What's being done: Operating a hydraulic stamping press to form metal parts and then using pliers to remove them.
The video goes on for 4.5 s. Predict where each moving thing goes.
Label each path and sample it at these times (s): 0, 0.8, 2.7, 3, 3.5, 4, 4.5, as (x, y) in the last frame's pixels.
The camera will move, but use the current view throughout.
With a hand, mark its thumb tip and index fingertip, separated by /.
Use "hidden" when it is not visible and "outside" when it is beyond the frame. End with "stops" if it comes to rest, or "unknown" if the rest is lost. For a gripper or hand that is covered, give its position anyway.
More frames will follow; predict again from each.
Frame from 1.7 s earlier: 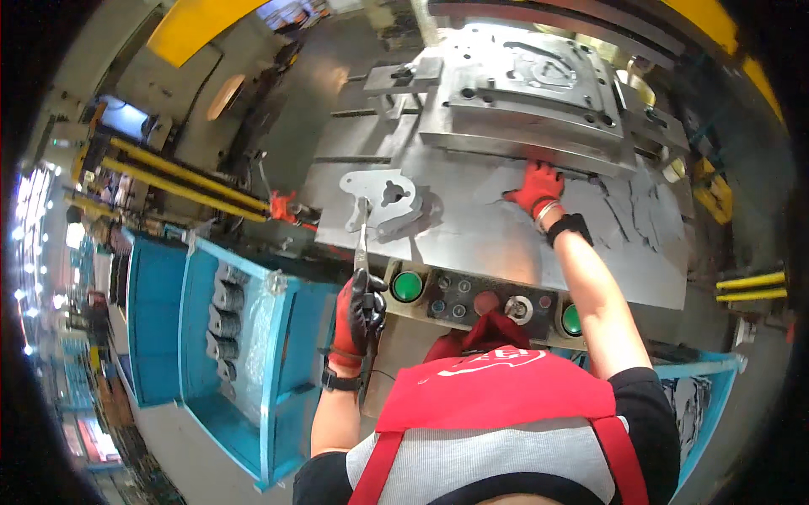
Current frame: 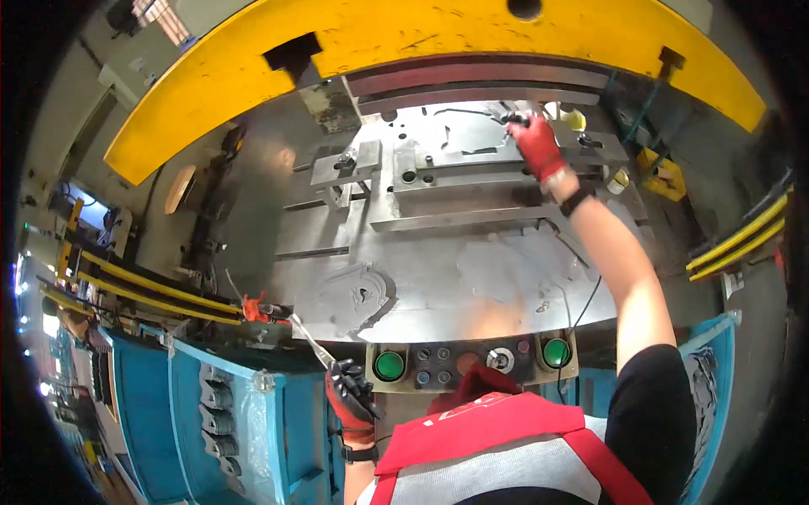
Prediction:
long metal pliers: (321, 353) (354, 374) (454, 169) (393, 291) (356, 344) (361, 298) (335, 348)
flat lobed metal plate: (470, 131) (452, 134) (460, 125) (408, 221) (348, 300) stops
flat lobed metal plate: (490, 268) (490, 268) (490, 268) (490, 268) (488, 264) (529, 204) (465, 128)
left hand: (330, 372)/(347, 371) (381, 371)/(362, 376) (438, 185)/(456, 207) (391, 315)/(411, 327) (362, 362)/(372, 365) (361, 322)/(363, 319) (344, 373)/(342, 362)
right hand: (510, 130)/(518, 126) (550, 352)/(563, 342) (551, 331)/(554, 316) (476, 286)/(478, 238) (482, 241)/(494, 225) (566, 188)/(561, 170) (488, 122)/(504, 113)

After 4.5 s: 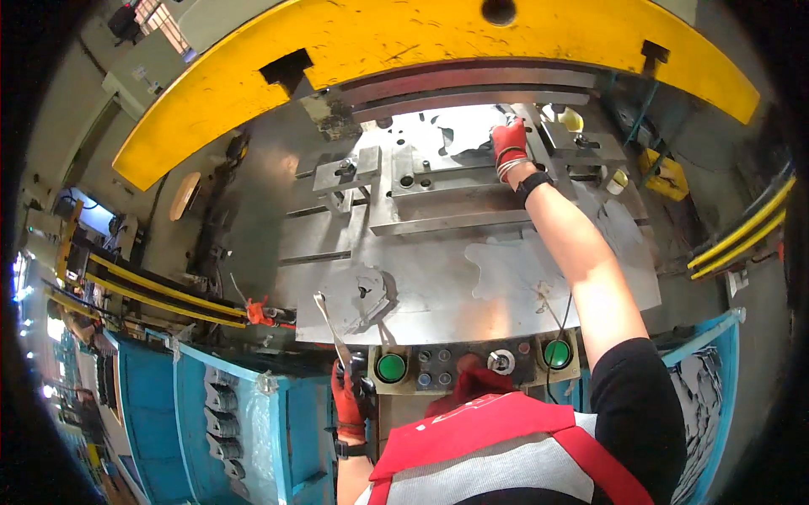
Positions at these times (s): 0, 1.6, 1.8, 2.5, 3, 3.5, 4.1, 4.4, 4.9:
long metal pliers: (340, 346) (357, 369) (356, 370) (435, 210) (437, 185) (352, 339) (343, 342) (342, 345) (345, 350)
flat lobed metal plate: (470, 131) hidden hidden (477, 136) (470, 136) (363, 281) (354, 293) stops
flat lobed metal plate: hidden (545, 260) (545, 260) (545, 260) (545, 260) (539, 256) (518, 275) (533, 257) (478, 129)
left hand: (348, 370)/(347, 360) (383, 374)/(362, 372) (375, 371)/(363, 375) (432, 225)/(454, 242) (430, 205)/(450, 229) (351, 357)/(374, 366) (348, 360)/(360, 361) (346, 358)/(364, 364) (351, 368)/(366, 374)
right hand: (493, 124)/(510, 116) (556, 355)/(567, 346) (556, 355)/(566, 345) (561, 356)/(568, 346) (540, 295)/(562, 273) (533, 272)/(545, 240) (539, 276)/(552, 260) (563, 240)/(568, 235) (508, 115)/(516, 120)

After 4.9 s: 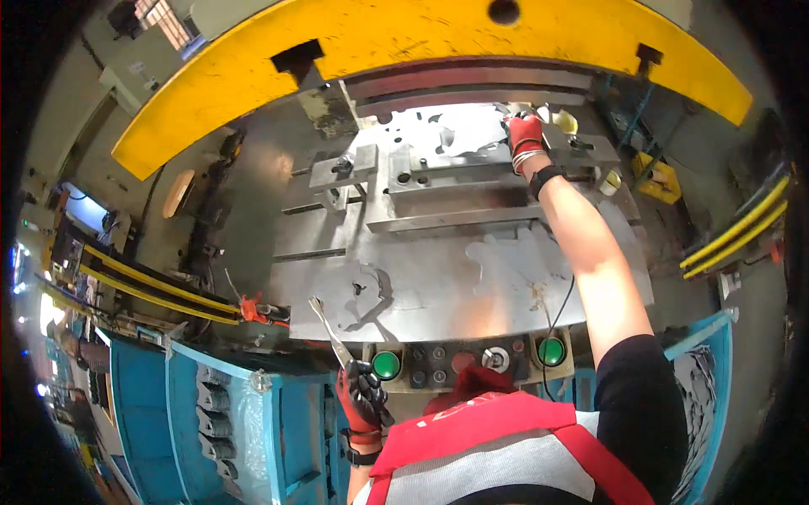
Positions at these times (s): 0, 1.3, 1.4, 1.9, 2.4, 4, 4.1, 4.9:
long metal pliers: (339, 348) (350, 371) (349, 370) (353, 369) (329, 342) (350, 344) stops
flat lobed metal plate: (471, 130) (352, 292) stops
flat lobed metal plate: (501, 263) (501, 263) (501, 263) (501, 263) (501, 263) (519, 277) (522, 277) (491, 168)
left hand: (345, 367)/(361, 372) (380, 373)/(361, 375) (381, 375)/(360, 375) (377, 369)/(359, 374) (364, 364)/(354, 345) (358, 353)/(373, 352) (360, 352)/(375, 351) (334, 367)/(362, 365)
right hand: (502, 116)/(509, 121) (547, 355)/(564, 342) (547, 356)/(564, 342) (548, 356)/(561, 343) (549, 353)/(559, 341) (507, 301)/(512, 261) (506, 300)/(511, 267) (530, 186)/(524, 167)

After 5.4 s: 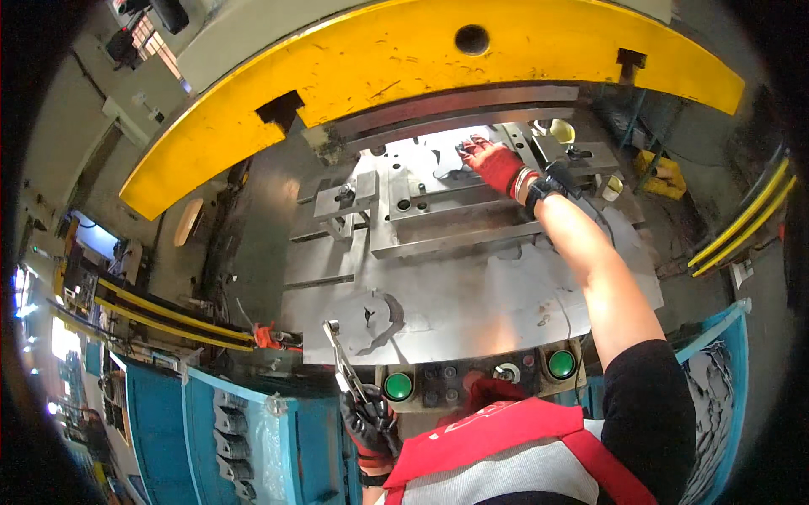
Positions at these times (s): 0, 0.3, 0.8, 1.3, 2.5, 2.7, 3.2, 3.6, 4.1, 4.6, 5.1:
long metal pliers: (345, 370) (340, 369) (333, 412) (339, 428) hidden hidden hidden (355, 342) (453, 189) (392, 311) (365, 357)
flat lobed metal plate: (453, 153) (461, 153) (463, 155) (462, 156) hidden hidden (465, 153) (465, 153) (465, 153) (403, 257) (361, 316)
flat lobed metal plate: hidden hidden hidden hidden hidden hidden hidden (514, 287) (514, 287) (514, 287) (540, 323)
left hand: (342, 395)/(372, 392) (339, 393)/(368, 389) (331, 406)/(345, 402) (343, 427)/(348, 424) (572, 316)/(569, 304) (579, 317)/(576, 304) (464, 329)/(459, 317) (381, 362)/(376, 347) (440, 186)/(458, 210) (390, 336)/(414, 346) (377, 378)/(384, 378)
right hand: (472, 160)/(461, 149) (478, 166)/(471, 159) (538, 242)/(539, 217) (466, 175)/(481, 153) (542, 357)/(567, 345) (543, 358)/(568, 346) (550, 362)/(564, 353) (557, 364)/(575, 348) (576, 365)/(585, 353) (489, 314)/(494, 286) (539, 330)/(549, 312)

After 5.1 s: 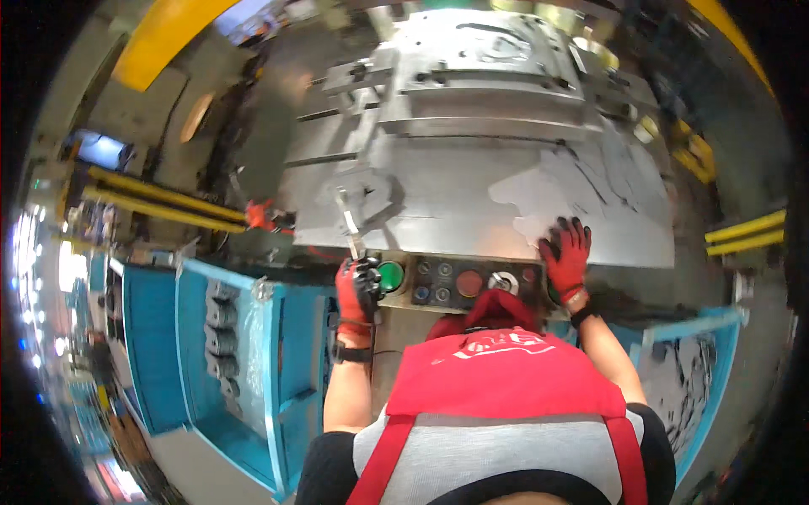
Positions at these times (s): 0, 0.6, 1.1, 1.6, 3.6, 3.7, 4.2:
long metal pliers: (355, 240) (369, 233) (363, 224) (335, 254) (340, 296) (321, 293) (470, 75)
flat lobed metal plate: (546, 235) (568, 250) (594, 181) (492, 42) (482, 49) stops
left hand: (364, 264)/(372, 266) (373, 256)/(386, 264) (361, 244)/(385, 256) (338, 272)/(362, 279) (348, 297)/(350, 299) (334, 299)/(338, 293) (459, 86)/(478, 111)
right hand: (543, 246)/(557, 229) (580, 261)/(623, 264) (628, 201)/(627, 187) (513, 38)/(524, 30) (560, 289)/(570, 281) (561, 290)/(571, 282) (566, 298)/(575, 296)

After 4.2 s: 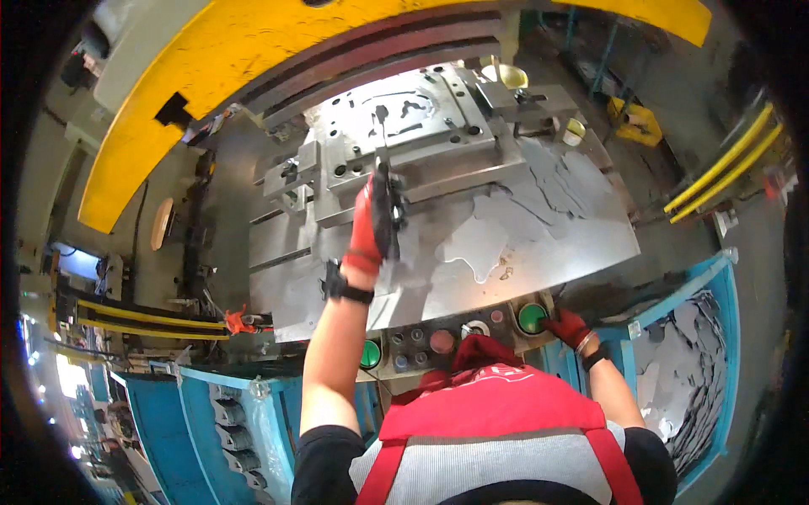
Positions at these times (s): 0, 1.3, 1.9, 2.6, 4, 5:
long metal pliers: (383, 157) (324, 340) (303, 359) (321, 375) (336, 382) (385, 154)
flat lobed metal plate: (477, 245) (475, 194) (410, 107) (401, 114) stops
flat lobed metal plate: hidden hidden (499, 227) (499, 227) (499, 227) (536, 252)
left hand: (375, 171)/(400, 188) (337, 355)/(347, 358) (310, 375)/(331, 379) (327, 378)/(337, 379) (333, 379)/(341, 382) (378, 160)/(399, 179)
right hand: (544, 322)/(554, 316) (512, 173)/(508, 168) (434, 82)/(440, 83) (559, 247)/(561, 233) (551, 315)/(559, 303) (535, 277)/(550, 254)

